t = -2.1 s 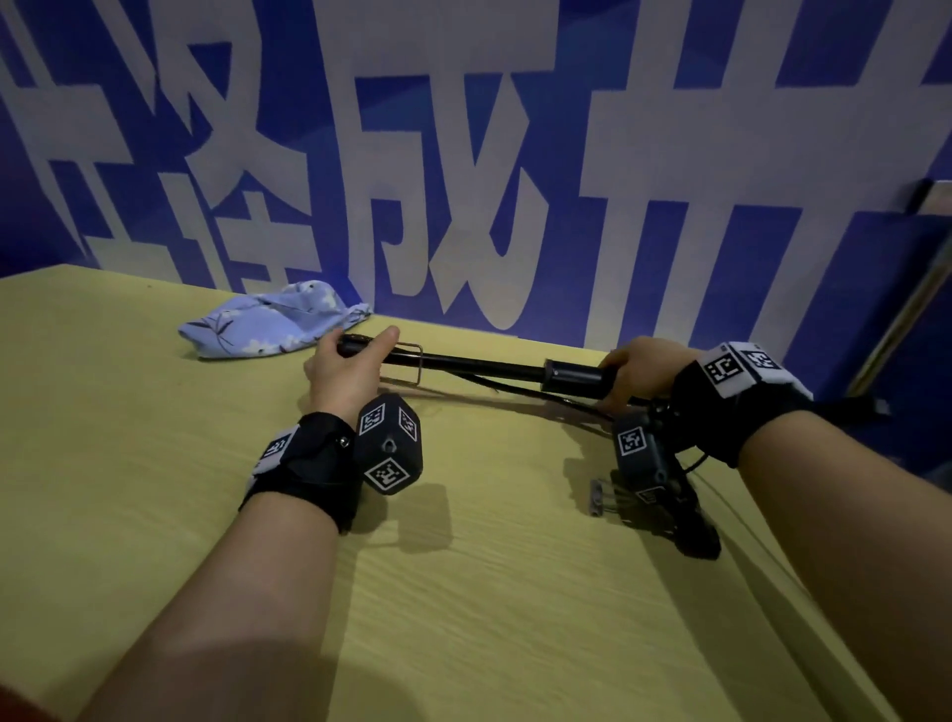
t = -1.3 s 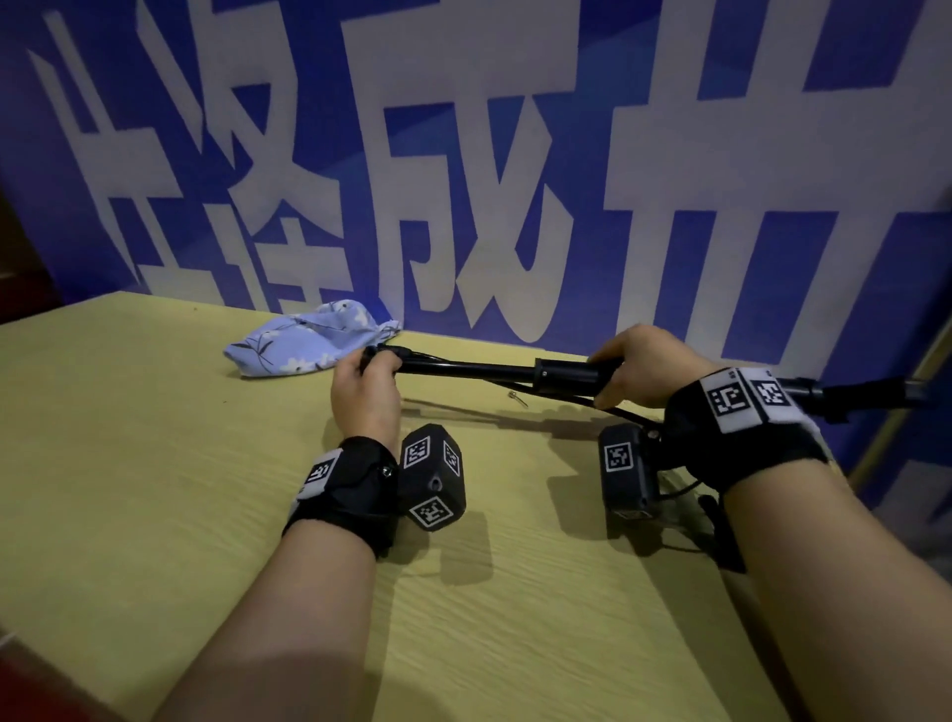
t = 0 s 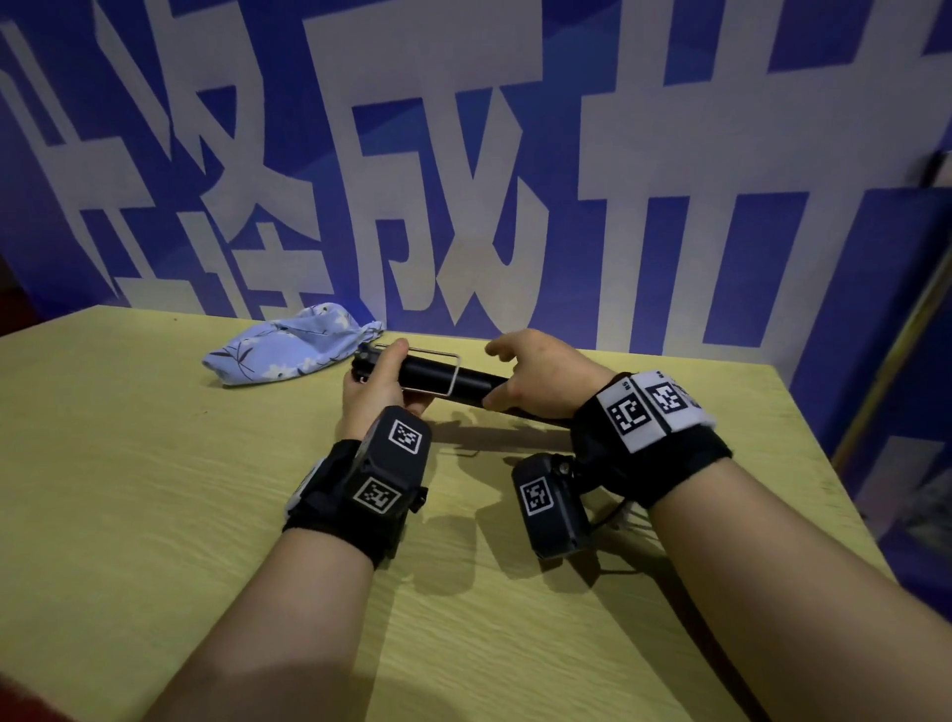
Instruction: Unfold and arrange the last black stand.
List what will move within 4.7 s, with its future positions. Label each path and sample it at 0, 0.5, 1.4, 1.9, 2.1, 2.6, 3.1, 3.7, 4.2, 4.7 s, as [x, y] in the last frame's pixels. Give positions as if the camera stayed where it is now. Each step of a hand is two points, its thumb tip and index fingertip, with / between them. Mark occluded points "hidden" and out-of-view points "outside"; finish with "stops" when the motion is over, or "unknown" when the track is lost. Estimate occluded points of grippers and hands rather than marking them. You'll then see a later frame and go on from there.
black hand pump with hose (stand): [483, 390] [454, 347] [491, 330] [482, 307] [444, 319] [384, 346] [305, 370] [293, 370] stops
left hand: [407, 343]/[388, 352] [319, 353]/[333, 358] [354, 339]/[372, 346] [438, 320]/[437, 316] [402, 318]/[404, 320] [357, 328]/[355, 354] [450, 326]/[458, 325] [440, 345]/[442, 345] [438, 339]/[443, 338] [456, 357]/[448, 345]
right hand: [486, 394]/[484, 342] [539, 304]/[541, 317] [535, 295]/[503, 324] [534, 275]/[504, 305] [477, 335]/[480, 361] [513, 336]/[529, 349] [470, 338]/[478, 355] [488, 335]/[499, 347] [489, 325]/[494, 347] [489, 332]/[487, 355]

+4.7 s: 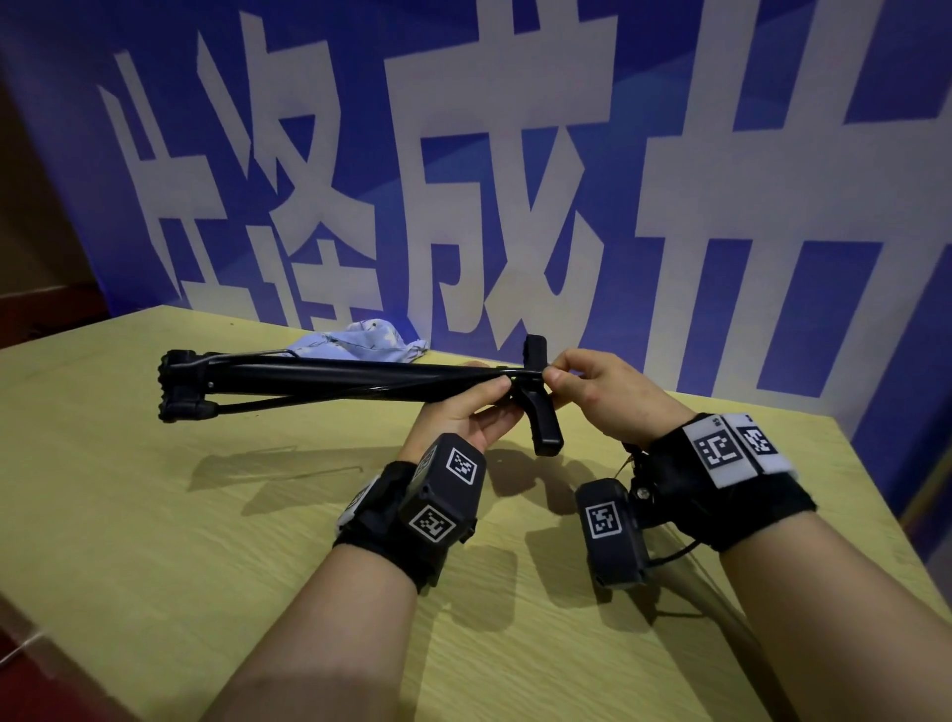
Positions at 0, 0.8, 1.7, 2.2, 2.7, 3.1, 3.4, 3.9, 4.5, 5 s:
black hand pump with hose (stand): [357, 380] [360, 373] [374, 410] [368, 418] [332, 403] [327, 406] [326, 407] [329, 409] stops
small metal inflation needle: [543, 422] [543, 422] [543, 422] [543, 422] [543, 422] hidden hidden hidden [524, 410] [518, 422]
left hand: [509, 384]/[502, 372] [505, 393]/[500, 370] [481, 385]/[494, 426] [527, 435]/[528, 448] [474, 387]/[476, 394] [484, 389]/[488, 398] [490, 393]/[490, 403] [500, 405]/[500, 404] [506, 401]/[506, 407] [510, 405]/[504, 410]
right hand: [545, 362]/[539, 385] [534, 371]/[541, 406] [541, 349]/[518, 380] [539, 354]/[500, 392] [540, 411]/[562, 406] unknown

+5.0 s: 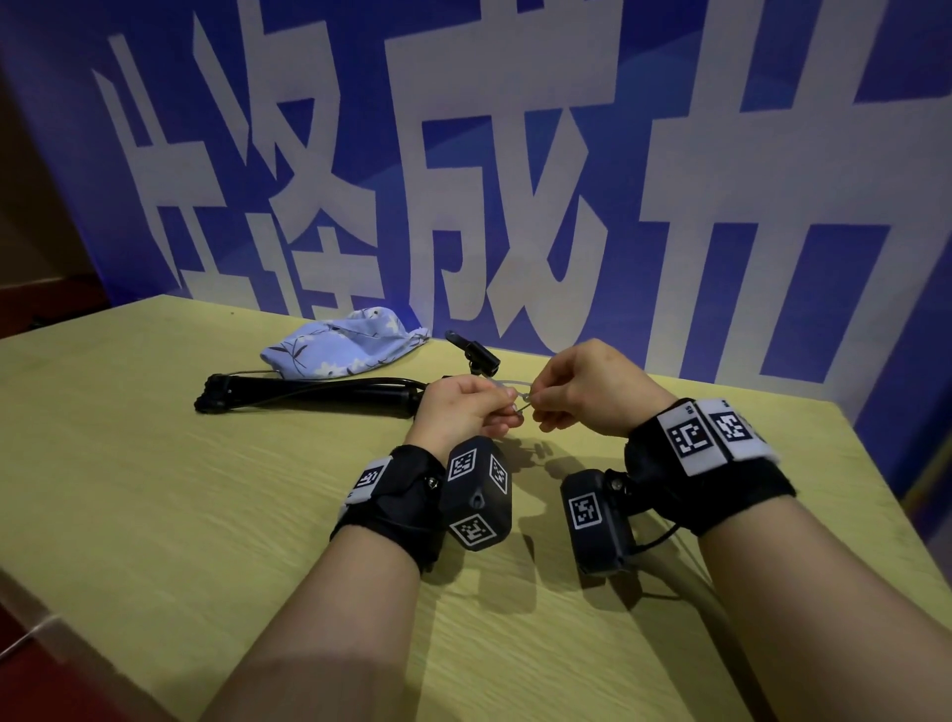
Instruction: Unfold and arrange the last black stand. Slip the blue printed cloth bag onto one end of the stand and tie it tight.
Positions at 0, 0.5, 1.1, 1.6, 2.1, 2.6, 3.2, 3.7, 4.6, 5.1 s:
black hand pump with hose (stand): [339, 395] [336, 396] [343, 395] [327, 396] [325, 399] [323, 400] [83, 451] stops
blue floral drawstring bag: [345, 345] [345, 345] [345, 345] [345, 345] [345, 345] [345, 345] [345, 345] [354, 332] [516, 361] [573, 375]
left hand: [514, 391]/[508, 396] [515, 396]/[510, 402] [516, 396]/[514, 399] [510, 387]/[508, 388] [512, 389]/[514, 391] [493, 422]/[478, 437] [304, 322]/[314, 315] [328, 328]/[332, 331] [459, 246]/[465, 274] [467, 242]/[469, 298]
right hand: [529, 393]/[529, 402] [525, 400]/[532, 404] [513, 421]/[530, 417] [523, 408]/[530, 395] [525, 396]/[539, 384] [517, 382]/[512, 389] [401, 349]/[405, 350] [421, 376]/[431, 367] [603, 302]/[587, 334] [689, 327]/[693, 373]

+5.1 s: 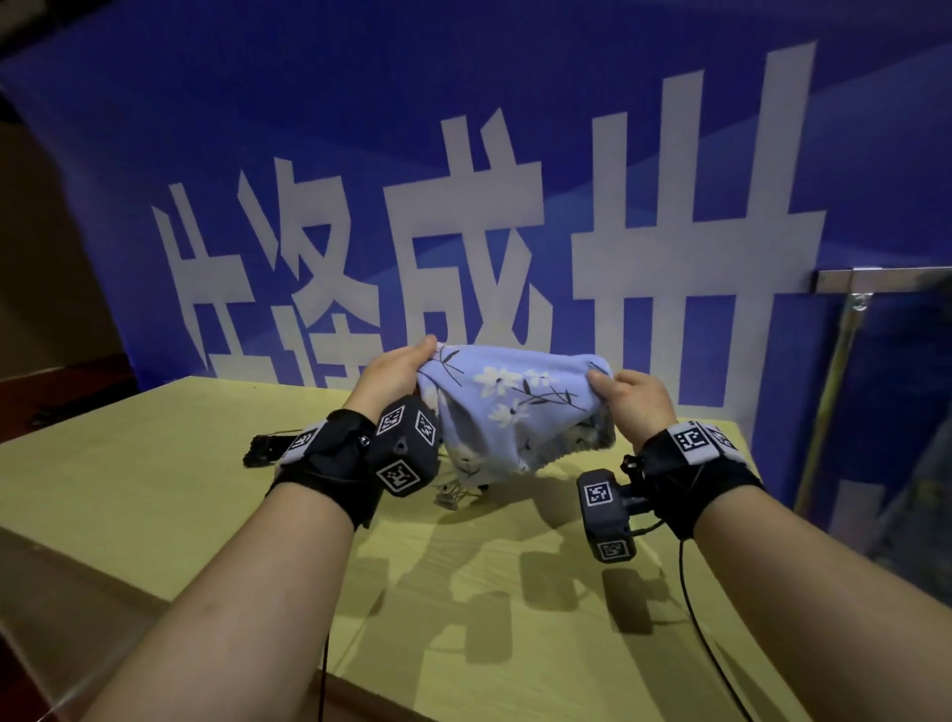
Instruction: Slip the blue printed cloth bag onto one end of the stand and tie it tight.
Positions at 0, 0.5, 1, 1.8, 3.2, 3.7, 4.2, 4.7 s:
black hand pump with hose (stand): [271, 448] [271, 448] [271, 448] [271, 448] [271, 448] [317, 441] [328, 419] [497, 329]
blue floral drawstring bag: [513, 405] [499, 388] [509, 403] [509, 410] [233, 414] [275, 456] [290, 461] [388, 455]
left hand: [447, 332]/[451, 364] [464, 340]/[451, 343] [497, 332]/[498, 348] [461, 339]/[472, 345] [189, 333]/[204, 351] [235, 402]/[251, 409] [280, 419]/[273, 431] [381, 412]/[382, 406]
right hand: [590, 373]/[597, 401] [569, 355]/[539, 359] [542, 318]/[520, 335] [542, 347]/[535, 368] [352, 389]/[353, 391] [379, 448]/[390, 430] [406, 452]/[420, 448] [481, 387]/[491, 380]

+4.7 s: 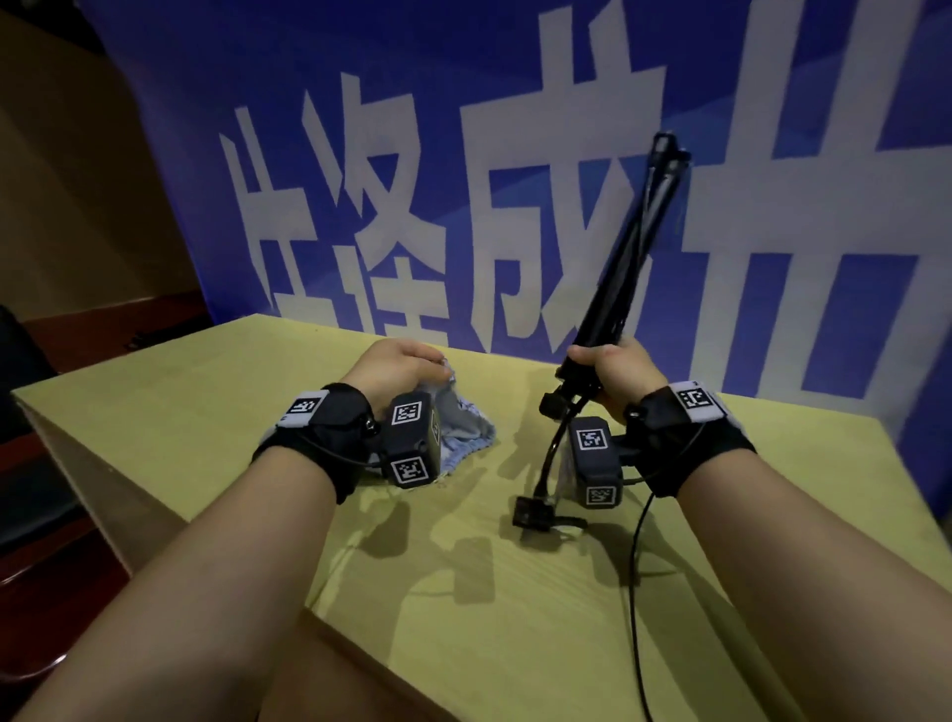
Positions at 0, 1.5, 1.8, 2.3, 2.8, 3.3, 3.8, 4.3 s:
black hand pump with hose (stand): [620, 278] [678, 344] [666, 321] [641, 316] [650, 296] [593, 319] [521, 321] [529, 326]
blue floral drawstring bag: [457, 424] [425, 402] [421, 403] [425, 401] [473, 410] [480, 418] [477, 408] [477, 408]
left hand: [449, 371]/[449, 364] [396, 344]/[406, 327] [400, 338]/[413, 321] [414, 324]/[439, 313] [487, 343]/[493, 307] [484, 370]/[489, 334] [479, 358]/[488, 315] [469, 364]/[482, 324]
right hand: [565, 351]/[575, 343] [537, 345]/[544, 352] [514, 356]/[514, 360] [490, 385]/[494, 364] [510, 326]/[497, 335] [522, 312]/[505, 327] [536, 308]/[535, 305] [583, 278]/[569, 289]

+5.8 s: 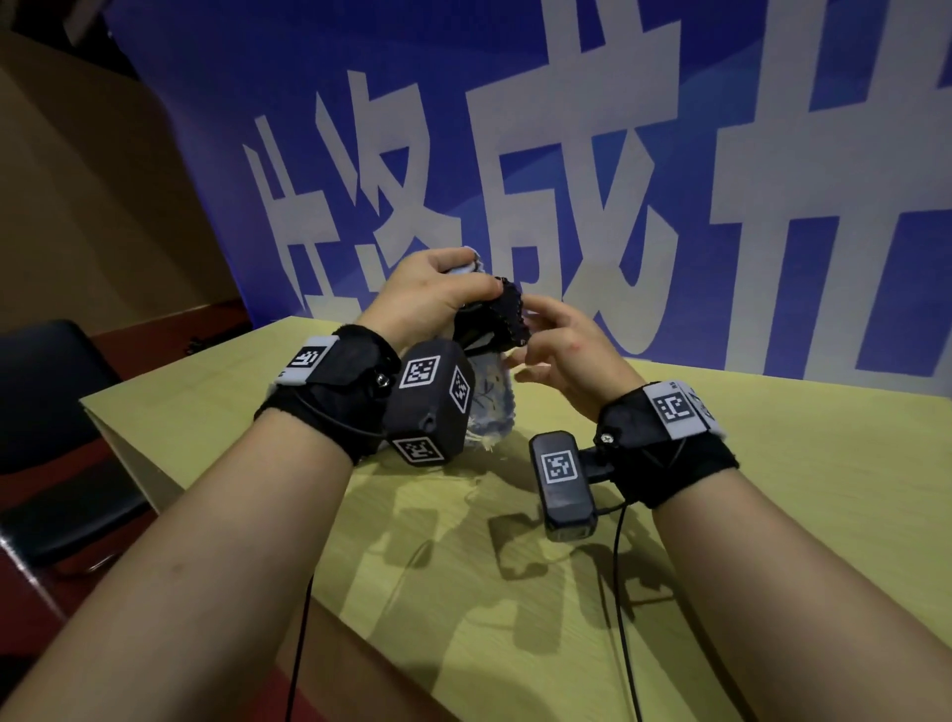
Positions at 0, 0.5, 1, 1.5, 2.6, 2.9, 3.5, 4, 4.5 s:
black hand pump with hose (stand): [494, 317] [465, 323] [422, 328] [459, 327] [505, 283] [506, 269] [493, 228] [482, 236] [476, 228]
blue floral drawstring bag: [485, 392] [465, 390] [443, 370] [503, 392] [549, 384] [557, 390] [571, 387] stops
left hand: [497, 274]/[475, 244] [463, 282]/[445, 253] [407, 269]/[402, 244] [406, 233]/[432, 261] [473, 177]/[465, 219] [472, 174]/[464, 216] [477, 175]/[473, 211] [465, 180]/[462, 218] [466, 175]/[462, 223]
right hand: [517, 353]/[504, 304] [530, 391]/[523, 403] [502, 389]/[498, 396] [536, 330]/[534, 334] [560, 259]/[562, 245] [587, 256]/[556, 208] [585, 292]/[536, 248] [545, 308]/[522, 290] [549, 291]/[569, 306]

